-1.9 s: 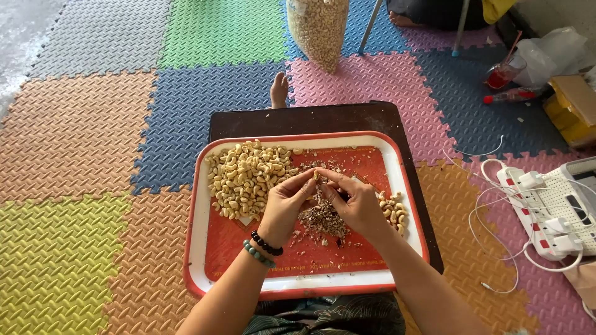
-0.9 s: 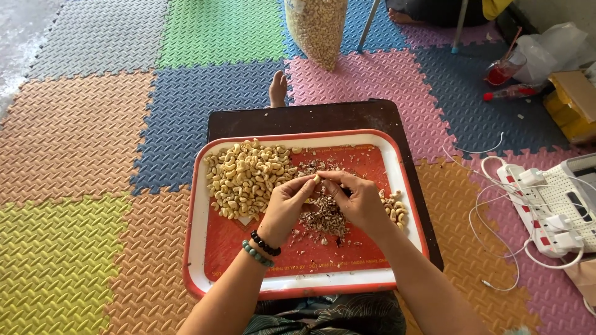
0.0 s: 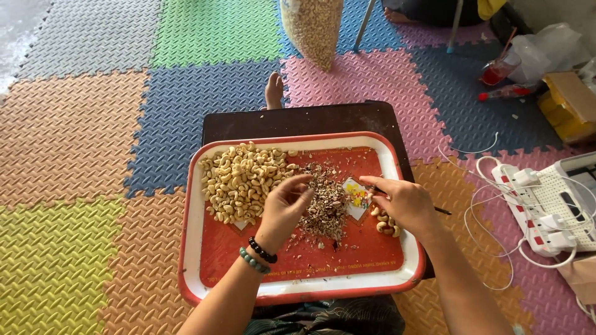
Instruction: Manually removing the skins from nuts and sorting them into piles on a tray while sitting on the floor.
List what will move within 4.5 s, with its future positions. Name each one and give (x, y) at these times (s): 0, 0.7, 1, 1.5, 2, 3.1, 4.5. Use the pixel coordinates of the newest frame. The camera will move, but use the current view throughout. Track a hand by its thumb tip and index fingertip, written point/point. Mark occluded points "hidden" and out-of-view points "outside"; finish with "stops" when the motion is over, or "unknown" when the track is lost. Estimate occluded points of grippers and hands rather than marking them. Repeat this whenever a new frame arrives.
small dark peeling knife: (402, 198) (372, 197) (357, 196) (330, 194) stops
left hand: (312, 192)/(310, 177) (311, 190)/(311, 174) (311, 192)/(310, 177) (302, 185)/(304, 175) stops
right hand: (375, 201)/(364, 179) (330, 191)/(321, 175) (318, 196)/(311, 179) (312, 184)/(306, 177) (314, 187)/(309, 181) (315, 189)/(306, 178) (315, 191)/(308, 184)

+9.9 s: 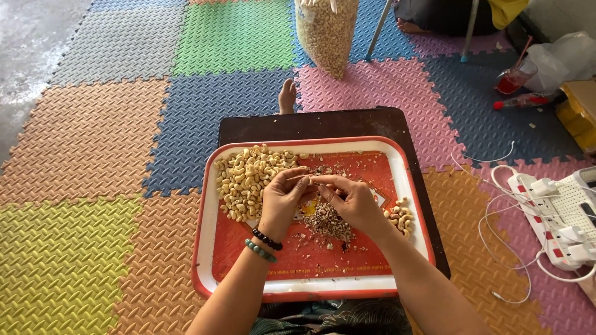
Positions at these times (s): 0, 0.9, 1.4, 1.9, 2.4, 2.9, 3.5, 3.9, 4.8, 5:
small dark peeling knife: (341, 194) (339, 190) (340, 189) (340, 188) (339, 195) (339, 192) (340, 191) (383, 215) (342, 191) (340, 191)
left hand: (304, 179)/(302, 171) (312, 186)/(311, 174) (312, 186)/(310, 182) (312, 183)/(309, 180) (314, 186)/(311, 183) (313, 187)/(310, 187) (313, 186)/(310, 187) (314, 187)/(311, 187) (312, 187)/(308, 186) (312, 182)/(308, 167)
right hand: (319, 188)/(311, 180) (318, 185)/(313, 174) (321, 186)/(317, 174) (323, 181)/(316, 168) (319, 187)/(313, 177) stops

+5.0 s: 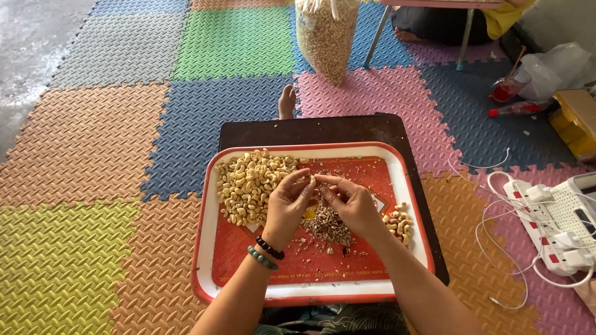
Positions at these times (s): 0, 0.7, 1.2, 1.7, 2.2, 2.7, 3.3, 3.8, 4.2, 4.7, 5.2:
left hand: (312, 186)/(308, 170) (312, 189)/(312, 176) (315, 188)/(314, 177) (316, 190)/(314, 180) (317, 190)/(315, 187) (313, 184)/(314, 184) (316, 186)/(318, 185) (315, 187)/(317, 186) (313, 185)/(318, 184) stops

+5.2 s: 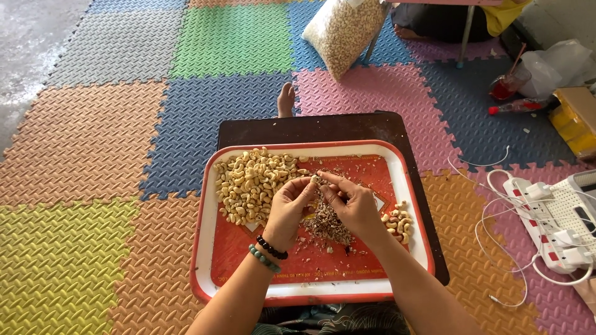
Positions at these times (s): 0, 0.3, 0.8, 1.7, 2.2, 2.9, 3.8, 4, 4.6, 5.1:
small dark peeling knife: (341, 194) (341, 195) (354, 188) (354, 192) (342, 190) (343, 193) (348, 192) stops
cashew nut: hidden hidden hidden (333, 189) (310, 175) (315, 178) (321, 178) (323, 178) (321, 180) (322, 183)
left hand: (313, 183)/(313, 182) (316, 185)/(315, 184) (316, 184)/(316, 181) (331, 198)/(330, 184) (307, 180)/(310, 171) (312, 184)/(314, 175) (319, 189)/(319, 176) (321, 187)/(321, 175) (319, 188)/(321, 178) (319, 192)/(322, 184)
right hand: (323, 188)/(320, 175) (322, 188)/(318, 177) (338, 183)/(329, 170) (330, 194)/(338, 167) (322, 184)/(317, 172) (321, 185)/(316, 176) (331, 186)/(323, 175) (330, 187)/(323, 175) (328, 189)/(324, 177) (327, 188)/(324, 182)

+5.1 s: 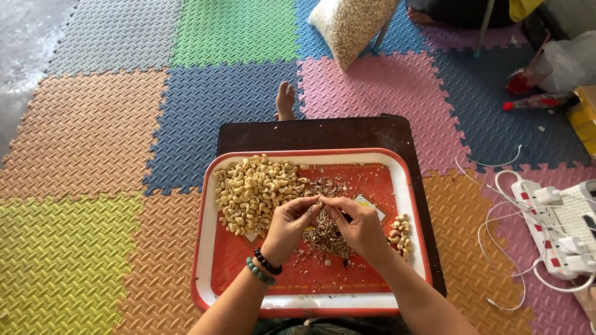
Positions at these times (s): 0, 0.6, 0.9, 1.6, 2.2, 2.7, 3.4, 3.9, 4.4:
small dark peeling knife: (345, 215) (347, 212) (347, 215) (348, 216) (344, 220) (345, 223) (386, 239) (344, 220) (343, 218)

